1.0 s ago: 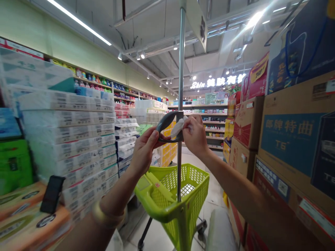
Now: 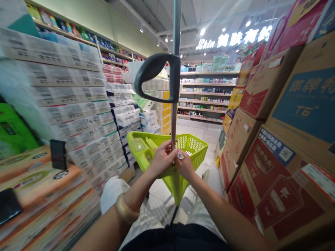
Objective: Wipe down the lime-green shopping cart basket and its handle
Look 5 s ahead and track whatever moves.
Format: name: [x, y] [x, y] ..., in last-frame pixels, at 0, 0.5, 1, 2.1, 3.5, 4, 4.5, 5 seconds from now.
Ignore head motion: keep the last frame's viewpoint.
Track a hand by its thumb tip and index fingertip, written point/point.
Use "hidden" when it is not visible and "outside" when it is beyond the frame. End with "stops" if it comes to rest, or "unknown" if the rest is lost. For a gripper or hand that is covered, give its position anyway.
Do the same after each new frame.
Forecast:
lime-green shopping cart: [172, 155] [170, 155] [167, 157] [165, 157] [159, 157] [158, 155] stops
white wipe: [180, 155] [174, 165] [162, 169] [156, 171] [158, 163] [156, 161] [154, 161] [158, 157]
left hand: [179, 149]/[178, 142] [173, 162]/[172, 159] [162, 167]/[160, 164] [158, 162]/[157, 164] unknown
right hand: [173, 155]/[169, 157] [174, 170]/[172, 158] [166, 173]/[163, 161] [154, 169]/[153, 164] [160, 167]/[154, 160] [159, 164]/[154, 158] [157, 164]/[151, 157] [159, 161]/[154, 155]

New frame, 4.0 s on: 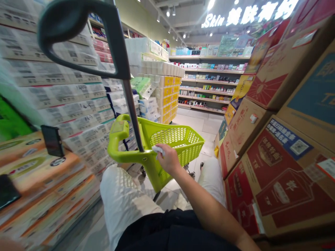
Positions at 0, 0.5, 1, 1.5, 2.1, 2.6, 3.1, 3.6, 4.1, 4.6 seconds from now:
lime-green shopping cart: [160, 144] [161, 141] [160, 142] [161, 141] [160, 140] [162, 137] stops
white wipe: [157, 149] [156, 149] [159, 146] [162, 147] [158, 148] [160, 148] [161, 143] [162, 144] [167, 145] [174, 152]
right hand: [161, 152]/[155, 146] [159, 153]/[152, 145] [160, 150]/[155, 144] [163, 150]/[158, 144] [162, 151]/[156, 145] [163, 151]/[158, 145] [161, 149]/[159, 139] [163, 151]/[160, 139] [168, 149]/[166, 140] [172, 154]/[171, 149]

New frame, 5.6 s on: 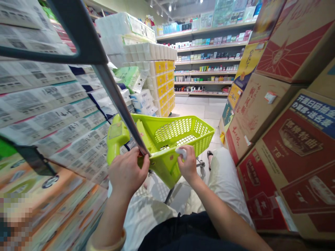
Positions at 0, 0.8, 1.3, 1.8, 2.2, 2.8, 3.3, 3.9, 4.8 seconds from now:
lime-green shopping cart: [164, 139] [166, 139] [165, 139] [162, 141] [162, 141] [164, 140] [164, 136] [165, 133] [166, 132]
white wipe: [181, 152] [155, 156] [157, 154] [175, 146] [168, 148] [189, 142] [174, 145] [174, 144] [194, 140]
left hand: [146, 154]/[142, 158] [147, 156]/[142, 159] [147, 156]/[142, 158] [138, 155]/[131, 148] [155, 164]/[153, 149] [165, 155]/[164, 154] [162, 150]/[162, 150] [163, 147]/[163, 148] [164, 144]/[163, 144]
right hand: [181, 155]/[178, 149] [161, 163]/[154, 150] [161, 161]/[155, 148] [176, 153]/[171, 144] [170, 155]/[165, 145] [190, 147]/[185, 138] [176, 150]/[171, 141] [175, 152]/[170, 145] [192, 144]/[192, 139]

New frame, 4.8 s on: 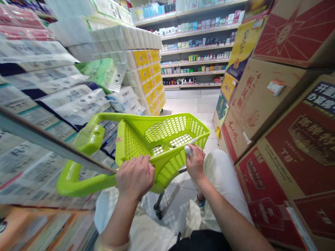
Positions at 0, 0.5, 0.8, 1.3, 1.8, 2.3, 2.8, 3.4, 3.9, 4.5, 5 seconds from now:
lime-green shopping cart: [152, 144] [151, 144] [151, 144] [151, 142] [152, 139] [154, 135] [157, 129] [162, 125] [161, 124] [161, 123] [163, 121]
white wipe: [188, 149] [178, 147] [172, 146] [157, 156] [172, 142] [181, 136] [157, 138] [156, 132] [190, 128] [160, 130] [191, 123]
left hand: [150, 163]/[149, 161] [148, 166]/[148, 163] [148, 165]/[148, 163] [147, 163]/[147, 161] [145, 154]/[146, 154] [145, 146]/[145, 147] [145, 138]/[144, 142] [155, 131]/[150, 137] [153, 129]/[149, 135] [151, 128]/[149, 134] [154, 123]/[152, 129]
right hand: [187, 154]/[186, 147] [177, 150]/[175, 138] [175, 148]/[170, 145] [164, 161]/[155, 153] [176, 146]/[168, 139] [183, 137]/[178, 135] [161, 140]/[156, 136] [160, 133]/[157, 130] [192, 129]/[187, 127] [164, 131]/[159, 129] [193, 125]/[189, 122]

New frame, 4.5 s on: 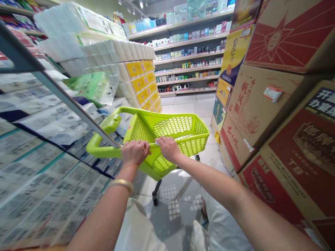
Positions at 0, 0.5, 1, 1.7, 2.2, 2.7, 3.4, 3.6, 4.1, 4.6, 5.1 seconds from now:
lime-green shopping cart: [157, 137] [159, 134] [158, 129] [157, 130] [155, 133] [154, 134] [153, 137] [153, 138] [153, 140] stops
white wipe: [157, 143] [189, 133] [159, 133] [159, 136] [188, 136] [152, 139] [157, 143] [146, 147] [170, 143] [190, 144] [167, 148]
left hand: [147, 143]/[145, 149] [150, 137]/[148, 143] [146, 133]/[144, 138] [145, 133]/[143, 139] [139, 136]/[138, 141] [139, 138]/[138, 143] [139, 142]/[138, 148] [139, 144]/[138, 150] [142, 145]/[140, 152] stops
right hand: [161, 145]/[156, 142] [191, 135]/[187, 132] [162, 135]/[158, 133] [163, 137]/[159, 133] [189, 138]/[184, 136] [155, 142]/[151, 138] [158, 147]/[156, 140] [149, 151]/[145, 144] [174, 146]/[168, 140] [194, 147]/[187, 142] [173, 150]/[166, 146]

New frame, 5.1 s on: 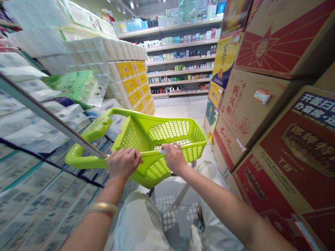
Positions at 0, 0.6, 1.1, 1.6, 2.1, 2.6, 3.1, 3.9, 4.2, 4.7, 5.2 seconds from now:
lime-green shopping cart: [149, 144] [145, 149] [143, 147] [143, 147] [144, 147] [144, 145] [144, 147] [143, 146] [140, 145] [136, 137] [142, 139]
white wipe: [163, 151] [159, 154] [199, 143] [201, 150] [185, 153] [161, 158] [208, 146] [180, 147] [196, 146] [175, 151] [178, 161]
left hand: [137, 151]/[134, 159] [133, 156]/[129, 163] [133, 156]/[130, 163] [134, 155]/[130, 163] [134, 155]/[131, 163] [135, 154]/[132, 162] [135, 155]/[132, 163] [131, 154]/[128, 162] [122, 151]/[119, 159] [154, 159]/[154, 145] [165, 168]/[161, 149]
right hand: [169, 153]/[162, 149] [166, 155]/[160, 152] [199, 148]/[194, 142] [203, 150]/[199, 147] [187, 153]/[184, 152] [164, 158]/[161, 155] [208, 146]/[206, 144] [184, 150]/[178, 146] [199, 148]/[193, 144] [180, 156]/[174, 150] [182, 167]/[176, 159]

